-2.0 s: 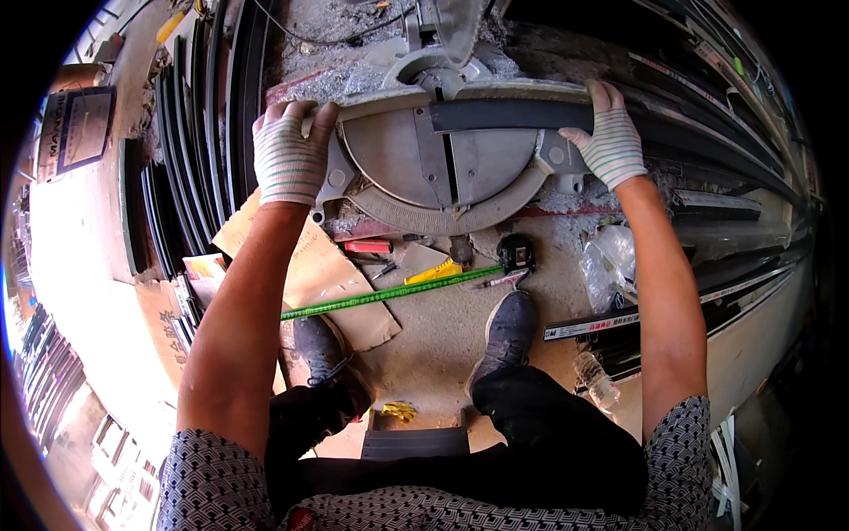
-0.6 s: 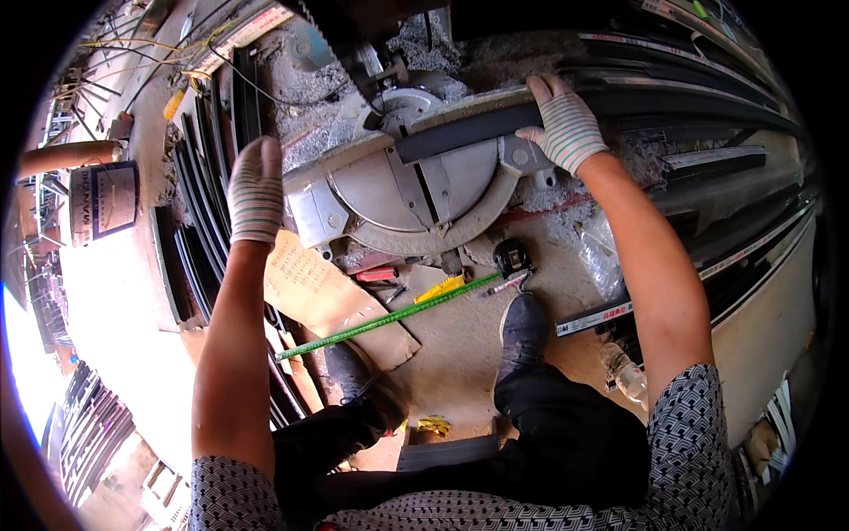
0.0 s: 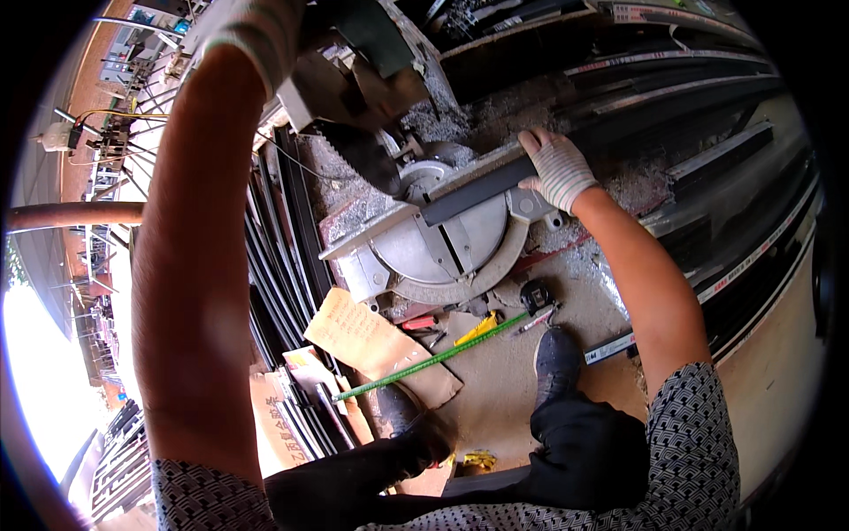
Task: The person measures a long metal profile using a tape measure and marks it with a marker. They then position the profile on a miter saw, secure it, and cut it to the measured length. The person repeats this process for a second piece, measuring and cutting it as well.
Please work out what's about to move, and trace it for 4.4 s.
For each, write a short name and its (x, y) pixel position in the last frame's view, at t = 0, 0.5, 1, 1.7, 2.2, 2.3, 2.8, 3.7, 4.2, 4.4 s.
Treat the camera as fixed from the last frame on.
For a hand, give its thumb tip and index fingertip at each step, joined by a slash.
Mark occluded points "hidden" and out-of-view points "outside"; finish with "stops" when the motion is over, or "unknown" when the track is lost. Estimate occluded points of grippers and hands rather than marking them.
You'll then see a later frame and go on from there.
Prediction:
miter saw head with blue handle: (348, 86) (336, 89) (377, 135) (422, 162) (438, 184) (438, 183) (436, 183) (442, 198) (445, 207) (443, 209)
left hand: outside outside (339, 15)/(341, 31) (482, 163)/(440, 134) (496, 200)/(430, 161) (498, 201)/(431, 162) (497, 206)/(426, 168) (510, 228)/(430, 184) (516, 245)/(437, 198) (517, 250)/(440, 205)

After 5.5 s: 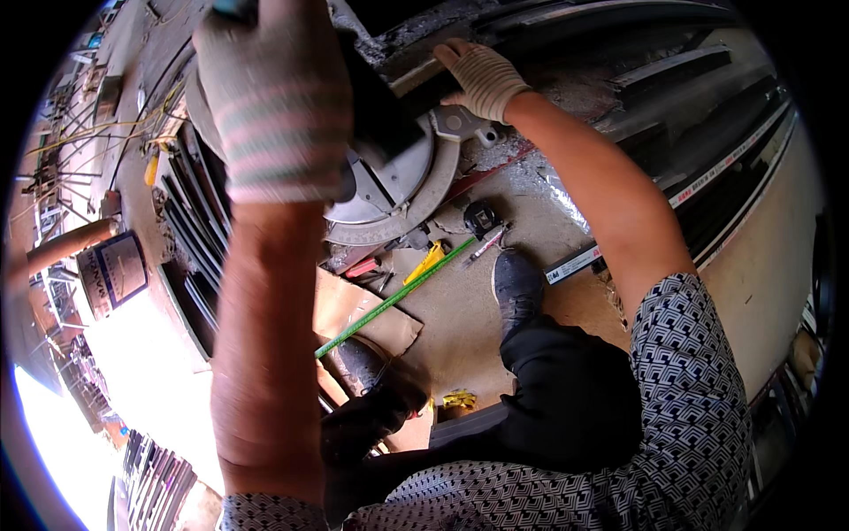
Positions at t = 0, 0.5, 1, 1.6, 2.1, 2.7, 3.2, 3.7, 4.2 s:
long dark metal profile: (541, 56) (518, 43) (518, 44) (514, 45) stops
miter saw head with blue handle: (358, 113) (245, 73) (231, 72) (230, 104) stops
left hand: outside outside outside (364, 234)/(358, 216) (343, 219)/(322, 210) (360, 167)/(341, 146) (361, 179)/(351, 171) (364, 165)/(353, 154) (439, 221)/(432, 200)
right hand: (450, 92)/(443, 53) (450, 92)/(438, 44) (449, 91)/(439, 43) (447, 88)/(435, 41) (447, 90)/(441, 38) (474, 116)/(476, 78) (462, 150)/(457, 117) (450, 170)/(442, 144) (439, 189)/(431, 203)

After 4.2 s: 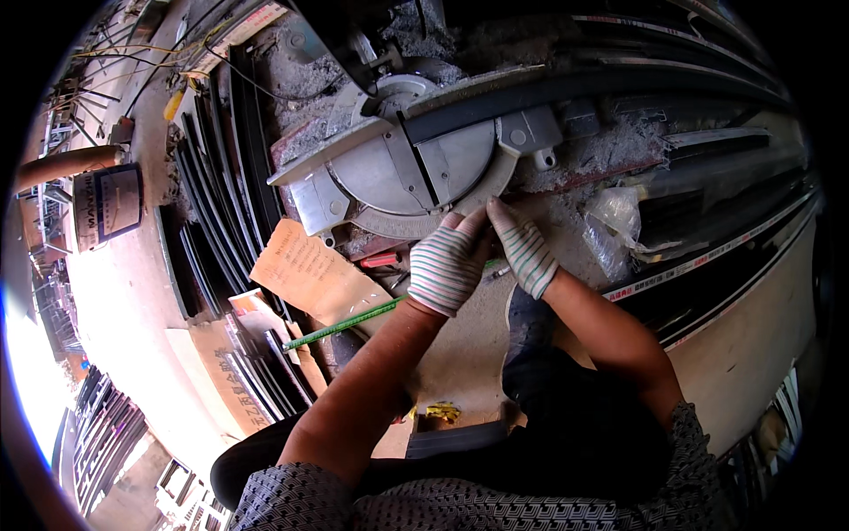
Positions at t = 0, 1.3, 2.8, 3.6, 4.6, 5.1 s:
long dark metal profile: (600, 82) (600, 82) (557, 111) (493, 125) (519, 118) (518, 118)
tape measure with green blade: (352, 321) (352, 321) (352, 321) (352, 321) (352, 321) (488, 251)
left hand: (484, 232)/(483, 210) (482, 302)/(481, 289) (385, 178)/(400, 179) (298, 206)/(308, 206) (273, 207)/(279, 217) (265, 215)/(273, 224)
right hand: (490, 201)/(475, 212) (598, 93)/(598, 102) (568, 100)/(563, 105) (478, 125)/(475, 130) (519, 197)/(522, 192) (523, 255)/(510, 214)

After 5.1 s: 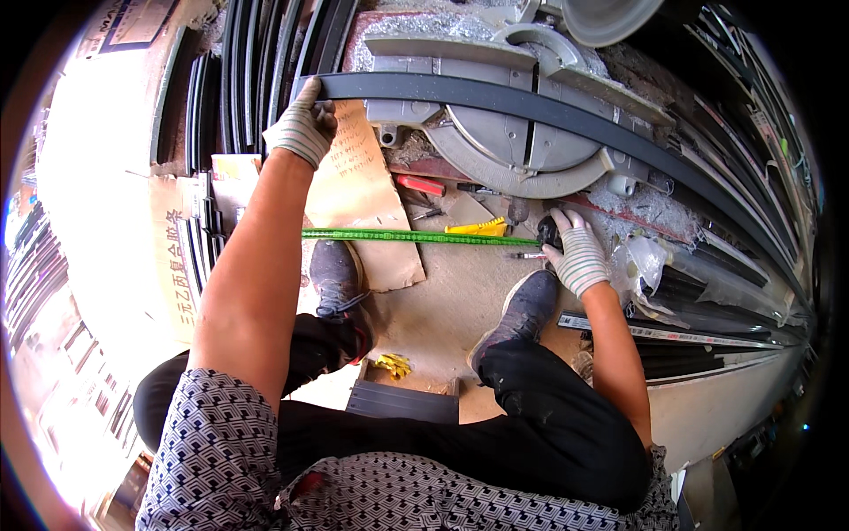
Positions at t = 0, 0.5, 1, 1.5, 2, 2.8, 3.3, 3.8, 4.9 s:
long dark metal profile: (624, 139) (603, 130) (591, 122) (591, 122) (591, 122) (591, 122) (591, 122) (629, 137) (646, 146)
tape measure with green blade: (549, 234) (549, 250) (571, 256) (620, 224) (661, 187) (678, 180) (679, 176) stops
left hand: (312, 77)/(315, 91) (303, 85)/(312, 95) (401, 157)/(389, 137) (442, 199)/(442, 163) (449, 123)/(454, 99) (465, 113)/(469, 83) (466, 110)/(469, 76) (455, 107)/(458, 73) (380, 101)/(385, 67)
right hand: (548, 250)/(556, 209) (545, 262)/(553, 235) (565, 266)/(577, 238) (615, 230)/(628, 205) (655, 193)/(667, 170) (673, 186)/(683, 165) (675, 184)/(685, 161) (669, 182)/(681, 160) (669, 173)/(670, 148)

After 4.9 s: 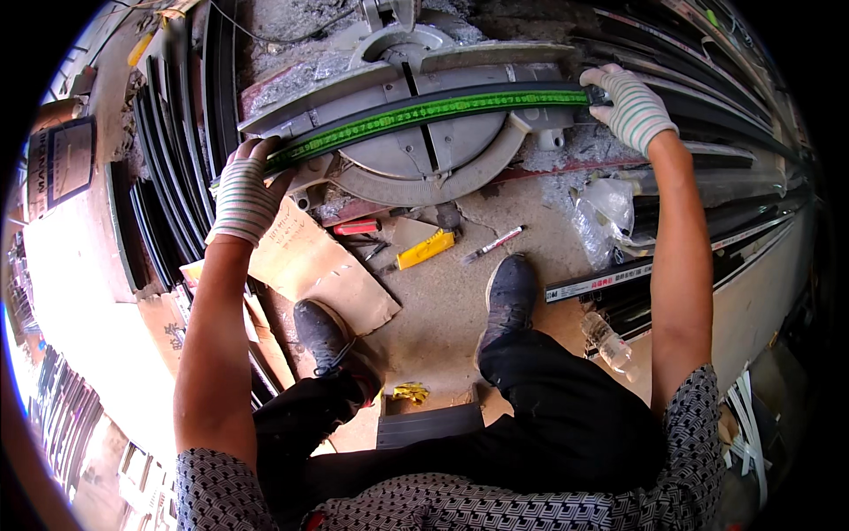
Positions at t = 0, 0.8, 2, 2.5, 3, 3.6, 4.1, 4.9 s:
long dark metal profile: (557, 89) (528, 89) (523, 89) (517, 91) (514, 90) (507, 91) (534, 102) (534, 102)
tape measure with green blade: (600, 97) (591, 90) (592, 90) (576, 92) stops
left hand: (287, 170)/(276, 138) (269, 178)/(263, 144) (257, 180)/(252, 152) (240, 190)/(235, 167) (239, 192)/(235, 164) (344, 187)/(334, 135) (404, 171)/(386, 114) (414, 168)/(393, 110)
right hand: (598, 103)/(588, 77) (599, 102)/(586, 78) (598, 103)/(584, 78) (582, 104)/(567, 78) (581, 104)/(565, 78) (582, 104)/(566, 79) (583, 105)/(566, 78) (560, 89)/(569, 66)

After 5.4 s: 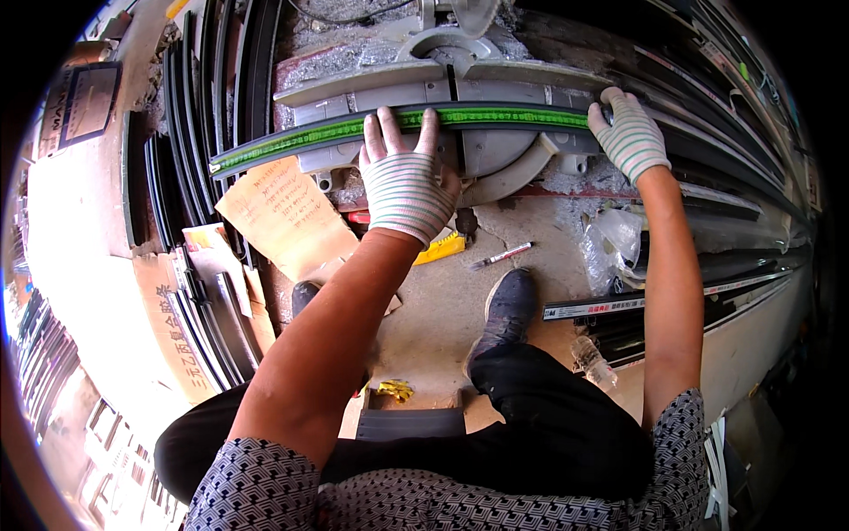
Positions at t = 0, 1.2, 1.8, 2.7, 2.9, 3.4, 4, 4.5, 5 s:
tape measure with green blade: (600, 115) (504, 109) (528, 108) (530, 106) (525, 108) (527, 106) (535, 108) (342, 131) (342, 130)
white marker pen: (504, 255) (504, 255) (504, 255) (522, 230) (528, 197) (476, 141) (466, 131) (448, 87) (445, 89)
right hand: (595, 107)/(608, 96) (495, 102)/(513, 84) (540, 194)/(546, 195) (525, 221)/(525, 229) (545, 183)/(543, 190) (493, 131)/(494, 133) (462, 135)/(463, 130) (443, 88)/(443, 86) (438, 93)/(440, 89)

